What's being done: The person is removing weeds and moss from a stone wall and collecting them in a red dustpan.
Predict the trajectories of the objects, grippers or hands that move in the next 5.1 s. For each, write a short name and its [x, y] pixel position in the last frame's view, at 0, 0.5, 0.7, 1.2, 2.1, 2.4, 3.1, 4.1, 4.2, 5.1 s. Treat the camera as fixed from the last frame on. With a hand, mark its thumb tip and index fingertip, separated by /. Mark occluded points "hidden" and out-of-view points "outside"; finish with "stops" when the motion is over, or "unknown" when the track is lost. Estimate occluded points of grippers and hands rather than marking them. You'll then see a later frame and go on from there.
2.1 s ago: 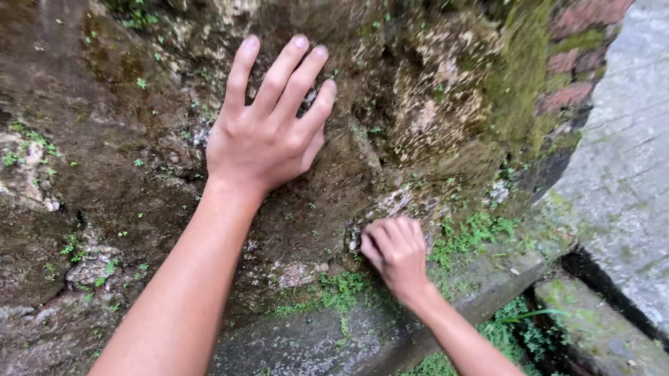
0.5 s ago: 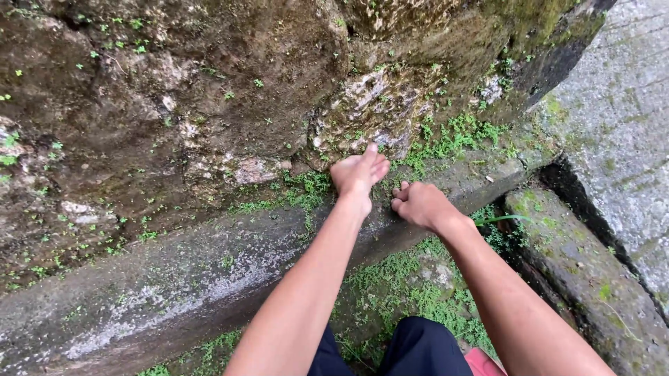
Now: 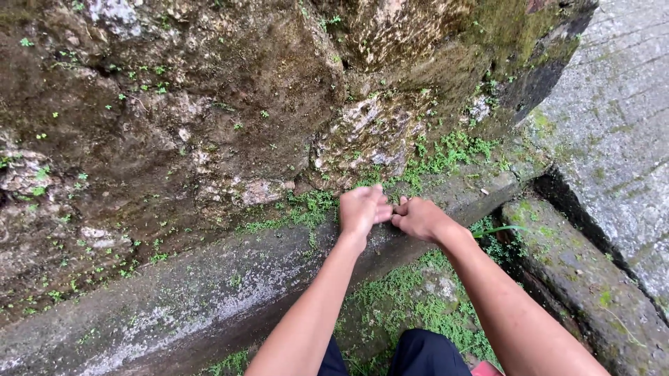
left hand: [378, 190]/[384, 198] [370, 180]/[376, 178] [371, 181]/[373, 185] [377, 175]/[381, 187] [375, 175]/[384, 181] [375, 192]/[377, 193] [330, 181]/[334, 178] [326, 171]/[325, 172] [328, 174]/[328, 174] [304, 164]/[313, 166]
right hand: [394, 221]/[391, 214] [394, 221]/[390, 205] [393, 221]/[390, 207] [396, 220]/[392, 208] [395, 222]/[395, 205] stops

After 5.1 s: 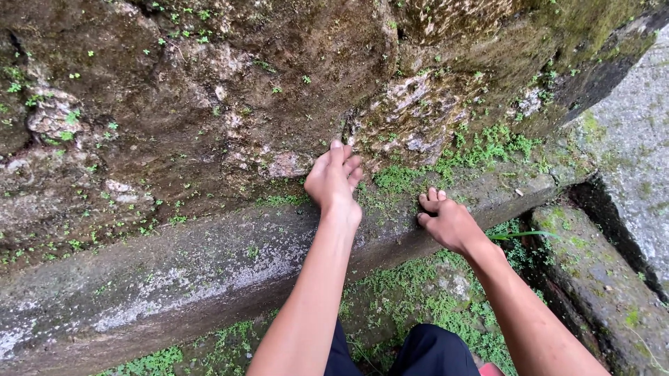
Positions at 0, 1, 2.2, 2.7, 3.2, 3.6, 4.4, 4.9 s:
left hand: [337, 144]/[345, 147] [386, 134]/[392, 140] [395, 148]/[405, 141] [399, 140]/[401, 131] [307, 211]/[287, 193] [289, 208]/[283, 200] [283, 194]/[286, 195] [246, 217]/[241, 215]
right hand: [423, 218]/[423, 194] [423, 219]/[423, 197] [423, 221]/[423, 199] [425, 219]/[420, 202] [423, 212]/[427, 186] [426, 210]/[427, 186] [409, 200]/[406, 182] [299, 209]/[306, 199]

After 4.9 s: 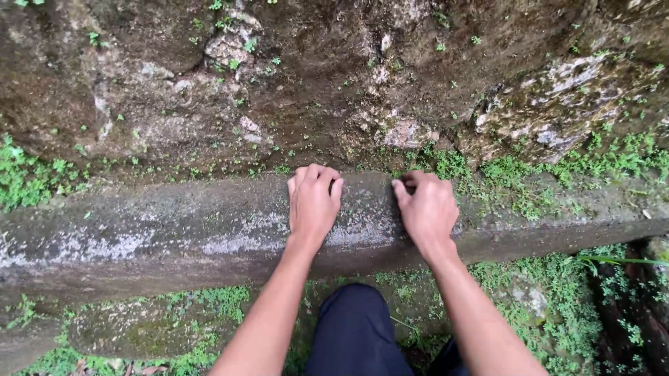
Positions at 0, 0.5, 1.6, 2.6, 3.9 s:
clump of green weeds and moss: [447, 165] [441, 161] [448, 161] [428, 156] [430, 156]
right hand: [396, 186]/[403, 177] [393, 170]/[399, 175] [417, 174]/[424, 178] [430, 186]/[425, 179] [433, 162]/[448, 172]

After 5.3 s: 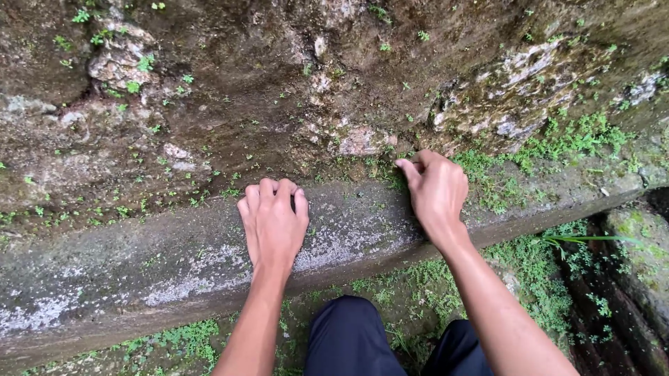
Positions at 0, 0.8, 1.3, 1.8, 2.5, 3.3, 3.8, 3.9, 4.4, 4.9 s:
clump of green weeds and moss: [396, 174] [395, 169] [389, 168] [395, 175] [392, 172] [394, 173] [401, 177] [403, 178] [411, 182] [416, 167]
right hand: [402, 166]/[416, 174] [411, 149]/[407, 156] [401, 149]/[399, 165] [402, 173]/[410, 163] [402, 166]/[415, 154] [406, 162]/[411, 161] [387, 163]/[405, 164] [391, 164]/[403, 167] [357, 242]/[351, 208] [389, 204]/[394, 186]

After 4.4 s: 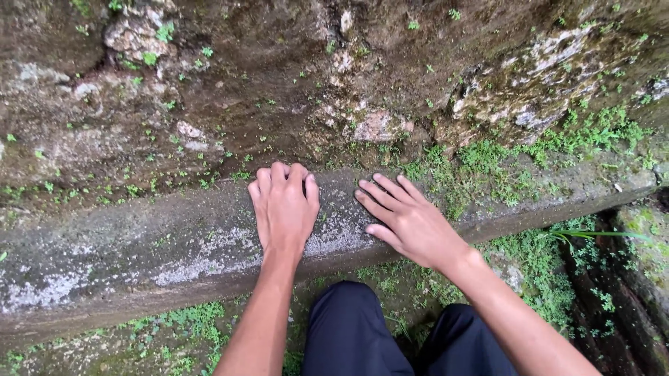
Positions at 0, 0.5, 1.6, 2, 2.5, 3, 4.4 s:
clump of green weeds and moss: [426, 169] [431, 154] hidden hidden hidden hidden [450, 188]
right hand: [367, 228]/[362, 193] [401, 191]/[407, 173] [409, 175]/[429, 164] [429, 164]/[438, 157] [426, 166]/[393, 157] [427, 164]/[403, 156] [456, 171]/[477, 166]

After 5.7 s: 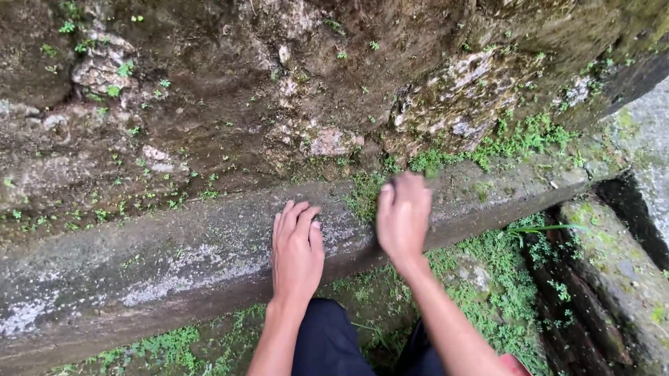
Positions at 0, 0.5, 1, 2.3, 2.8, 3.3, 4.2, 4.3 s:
clump of green weeds and moss: [365, 196] [351, 195] hidden outside outside hidden hidden hidden
left hand: [312, 226]/[314, 209] [309, 220]/[291, 199] [384, 199]/[364, 174] outside [461, 229]/[466, 220] [388, 193]/[384, 190] [398, 193]/[389, 187] [397, 193]/[388, 186]
right hand: [392, 185]/[403, 175] [384, 188]/[392, 176] [449, 208]/[428, 197] outside [514, 293]/[515, 281] [413, 166]/[433, 163] [445, 158]/[454, 165] [442, 165]/[446, 169]

